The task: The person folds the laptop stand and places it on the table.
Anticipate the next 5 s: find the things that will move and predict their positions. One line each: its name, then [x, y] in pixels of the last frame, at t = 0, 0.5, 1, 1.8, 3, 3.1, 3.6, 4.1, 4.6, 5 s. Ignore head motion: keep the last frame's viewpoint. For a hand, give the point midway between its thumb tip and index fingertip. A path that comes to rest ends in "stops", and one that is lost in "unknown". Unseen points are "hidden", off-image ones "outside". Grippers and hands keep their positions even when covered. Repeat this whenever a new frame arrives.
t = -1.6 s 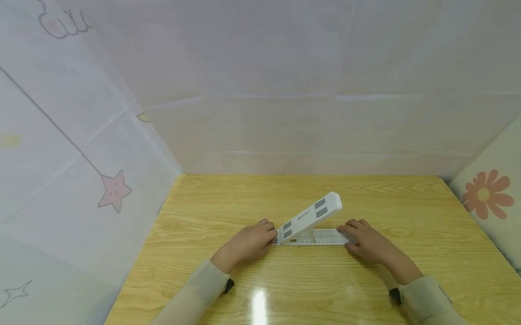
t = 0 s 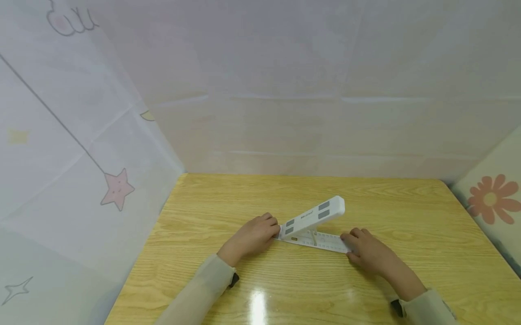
white folding laptop stand: [313, 226] [312, 229] [312, 230] [311, 232] [308, 236] [308, 236] [307, 237] [307, 238] [304, 239] [302, 240]
left hand: [269, 237] [270, 233] [271, 227] [273, 222] [279, 217] [279, 216] stops
right hand: [337, 246] [337, 255] [336, 257] [335, 262] [325, 277] [324, 278] [320, 281] [322, 285] [315, 289] [309, 291]

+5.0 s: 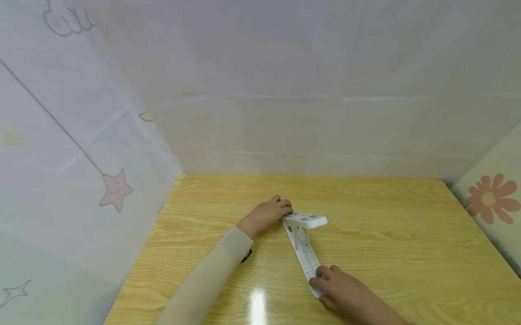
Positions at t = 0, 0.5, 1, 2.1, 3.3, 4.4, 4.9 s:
left hand: [282, 215] [284, 214] [285, 214] [288, 212] [287, 208] [279, 222] [282, 231]
right hand: [308, 292] [304, 292] [296, 293] [290, 293] [296, 275] [306, 247] [306, 239]

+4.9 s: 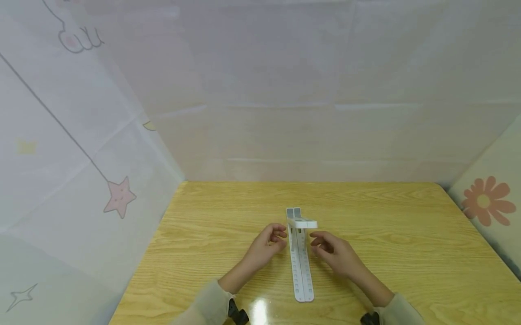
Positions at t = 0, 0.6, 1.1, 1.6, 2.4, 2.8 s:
right hand: [304, 243] [302, 238] [301, 234] [298, 234] [297, 233] [297, 229]

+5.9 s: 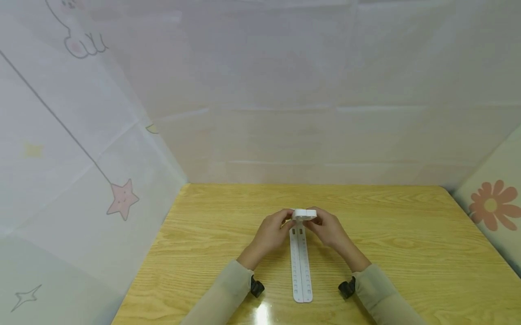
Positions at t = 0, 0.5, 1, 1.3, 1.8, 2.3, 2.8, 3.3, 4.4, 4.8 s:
left hand: [290, 218] [290, 221] [289, 227] [289, 228] [288, 229] [288, 234] [288, 236] [288, 240] [289, 243] [289, 244]
right hand: [296, 219] [296, 222] [297, 227] [296, 228] [295, 230] [296, 235] [295, 238] [296, 241] [298, 244] [298, 245]

